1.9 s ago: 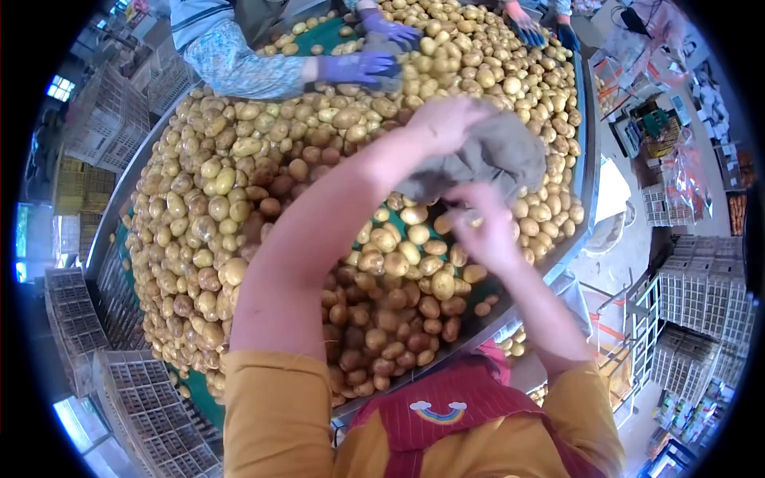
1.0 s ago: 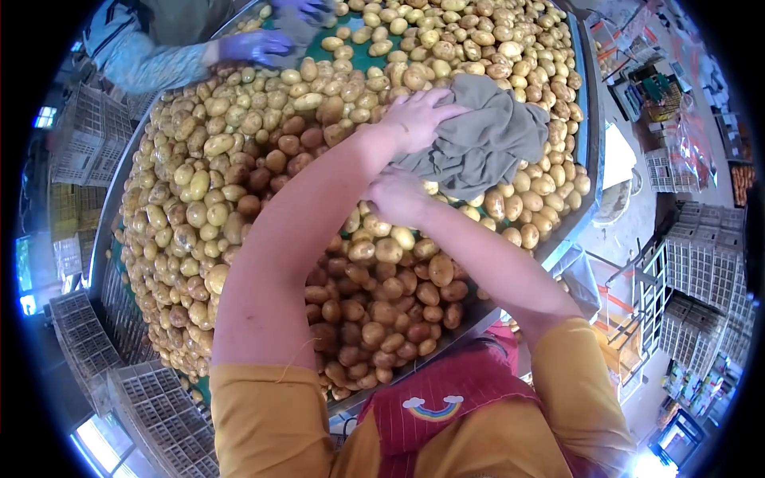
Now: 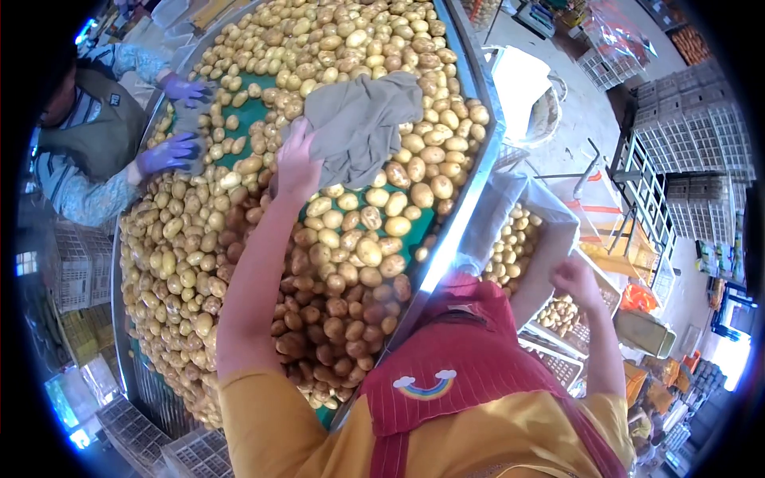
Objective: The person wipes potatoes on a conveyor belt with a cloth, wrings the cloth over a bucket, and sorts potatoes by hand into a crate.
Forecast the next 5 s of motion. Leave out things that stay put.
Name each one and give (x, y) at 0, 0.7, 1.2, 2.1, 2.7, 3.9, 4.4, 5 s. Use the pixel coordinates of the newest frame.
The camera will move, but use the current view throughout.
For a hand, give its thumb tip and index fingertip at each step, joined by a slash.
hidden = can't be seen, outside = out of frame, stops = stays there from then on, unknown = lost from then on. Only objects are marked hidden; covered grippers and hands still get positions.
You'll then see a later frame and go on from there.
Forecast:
gray-brown cloth: (356, 127) (211, 261) (275, 222) (276, 222) (272, 215) (270, 207) (288, 210) (240, 166)
yellow potato: hidden hidden hidden hidden (364, 207) (610, 230) hidden hidden
left hand: (317, 155)/(321, 127) (119, 290)/(126, 265) (275, 244)/(264, 222) (277, 240)/(260, 218) (274, 228)/(258, 211) (263, 223)/(250, 206) (295, 245)/(298, 229) (142, 158)/(164, 132)
right hand: (552, 285)/(552, 274) (416, 210)/(412, 204) (388, 221)/(377, 210) (384, 268)/(382, 246) (367, 226)/(370, 219) (630, 231)/(610, 214) (389, 223)/(368, 161) (331, 119)/(317, 90)

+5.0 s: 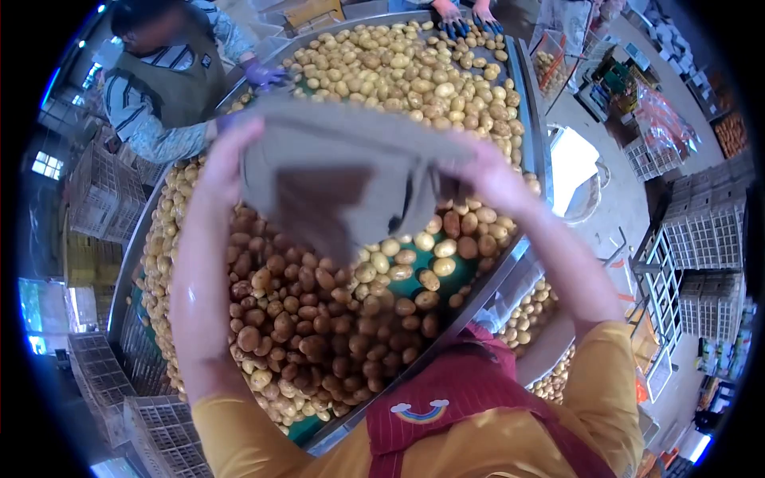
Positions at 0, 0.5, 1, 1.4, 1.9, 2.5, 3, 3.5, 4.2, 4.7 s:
gray-brown cloth: (344, 173) (393, 166) (382, 116) (387, 174) (396, 179) (392, 219) (387, 235) (419, 285) (588, 431) outside
left hand: (249, 126)/(275, 113) (349, 192)/(359, 161) (363, 122)/(370, 94) (362, 207)/(374, 176) (369, 188)/(386, 157) (370, 286)/(392, 253) (316, 302)/(324, 286) (294, 347)/(302, 319) outside/(665, 395) unknown
right hand: (436, 163)/(428, 134) (452, 198)/(402, 182) (401, 143)/(392, 124) (413, 222)/(403, 204) (417, 235)/(403, 216) (449, 282)/(449, 244) (479, 298)/(474, 287) (593, 270)/(600, 262) (732, 318)/(736, 301) unknown

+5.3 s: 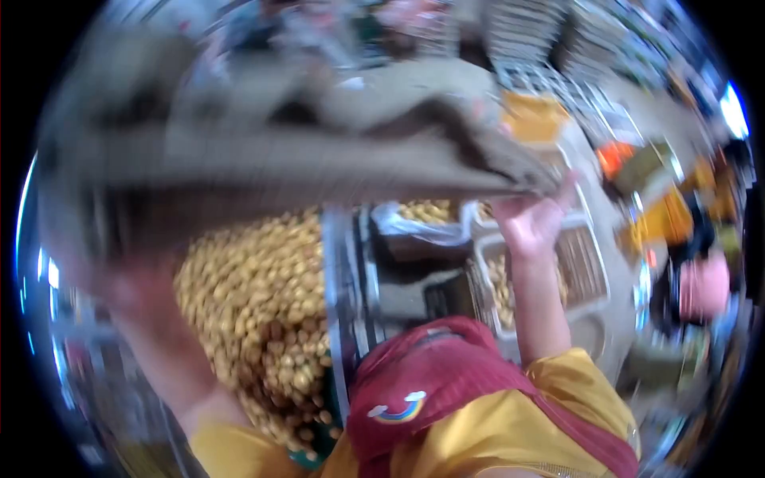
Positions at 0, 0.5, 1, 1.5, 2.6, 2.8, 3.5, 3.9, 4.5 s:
gray-brown cloth: (281, 155) (585, 246) (594, 387) (583, 371) (582, 427) (580, 434) (599, 417) (597, 419) (593, 406)
left hand: (119, 201)/(102, 169) (577, 158)/(573, 145) (569, 352)/(557, 373) (591, 383)/(581, 376) (579, 428)/(576, 425) (575, 445)/(574, 444) (601, 432)/(600, 429) (605, 427)/(603, 425) (592, 409)/(593, 415)
right hand: (578, 169)/(520, 138) (607, 305)/(578, 294) (605, 389)/(600, 382) (578, 394)/(569, 389) (589, 439)/(596, 425) (587, 422)/(591, 418) (602, 405)/(597, 403) (586, 400)/(585, 402) (596, 399)/(590, 390)

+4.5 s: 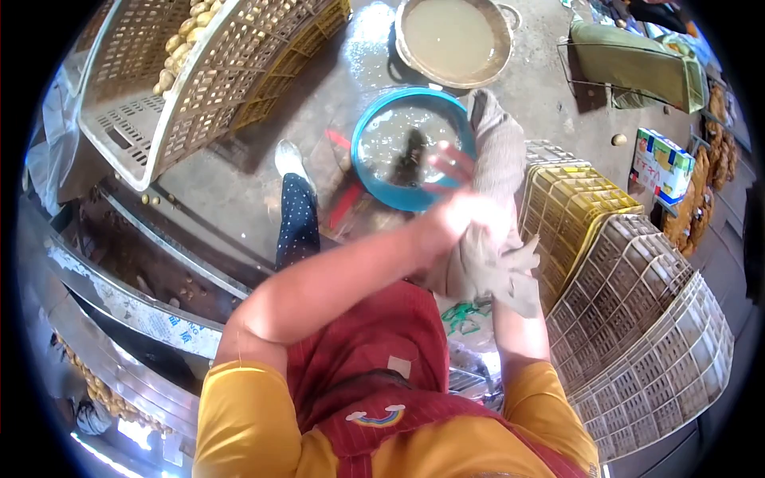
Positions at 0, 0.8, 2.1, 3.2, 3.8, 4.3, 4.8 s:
gray-brown cloth: (493, 203) (453, 230) (470, 267) (512, 257) (526, 275) (548, 261) (512, 258)
left hand: (490, 218)/(506, 233) (435, 197)/(418, 158) (479, 296)/(482, 296) (519, 286)/(536, 285) (548, 303)/(552, 294) (555, 290)/(561, 291) (473, 266)/(478, 283)
right hand: (500, 172)/(475, 139) (507, 270)/(440, 259) (438, 205)/(443, 201) (440, 198)/(452, 196) (456, 193)/(456, 192) (485, 220)/(494, 209) (483, 237)/(482, 208)

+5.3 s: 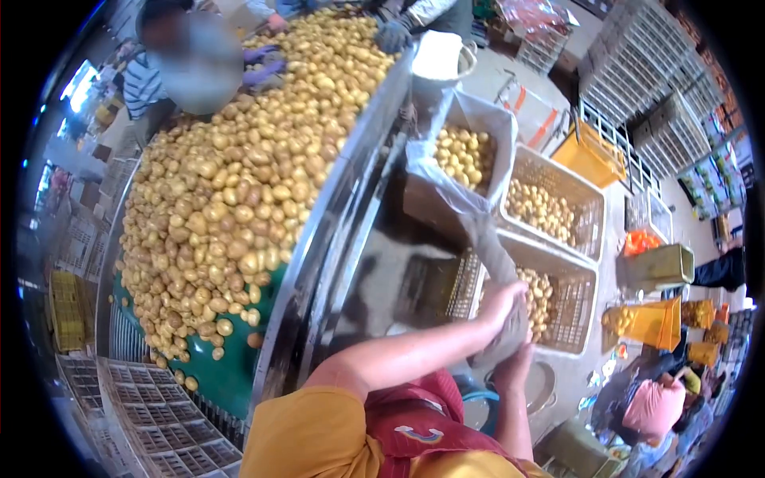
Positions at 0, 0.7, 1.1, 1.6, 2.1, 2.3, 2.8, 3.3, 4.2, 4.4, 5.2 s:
gray-brown cloth: (502, 293) (396, 55) (371, 8) (357, 25) stops
left hand: (524, 288)/(521, 294) (354, 71)/(347, 72) (354, 8)/(356, 16) (274, 41)/(267, 42) (285, 156)/(270, 135) (286, 153)/(269, 136) (295, 188)/(278, 168) (344, 366)/(337, 365) outside outside outside
right hand: (523, 342)/(518, 317) (463, 24)/(438, 26) outside (395, 9)/(398, 1) (343, 124)/(322, 112) (343, 124)/(324, 113) (312, 163)/(290, 146) (265, 348)/(243, 356) (274, 390)/(235, 382) (274, 392)/(238, 387) (350, 456)/(350, 446)

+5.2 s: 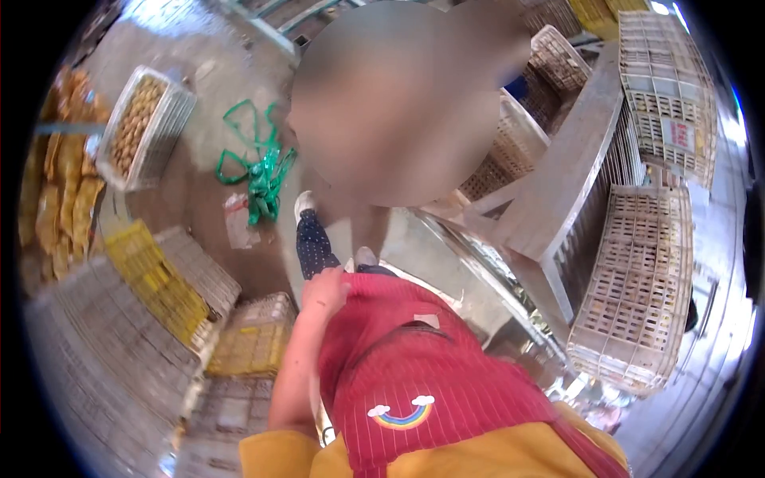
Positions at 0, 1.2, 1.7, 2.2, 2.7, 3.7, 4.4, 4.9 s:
left hand: (346, 285)/(339, 268) (414, 297)/(417, 282) (510, 398)/(511, 390) (560, 407)/(561, 406) (598, 376)/(604, 374) (631, 322)/(638, 313) (617, 353)/(622, 351) (612, 347)/(614, 345)
right hand: (486, 362)/(489, 359) (384, 386)/(377, 385) (427, 402)/(424, 398) (501, 403)/(498, 399) (531, 397)/(528, 395) (600, 375)/(607, 369) (608, 360)/(608, 358) (615, 343)/(614, 341)

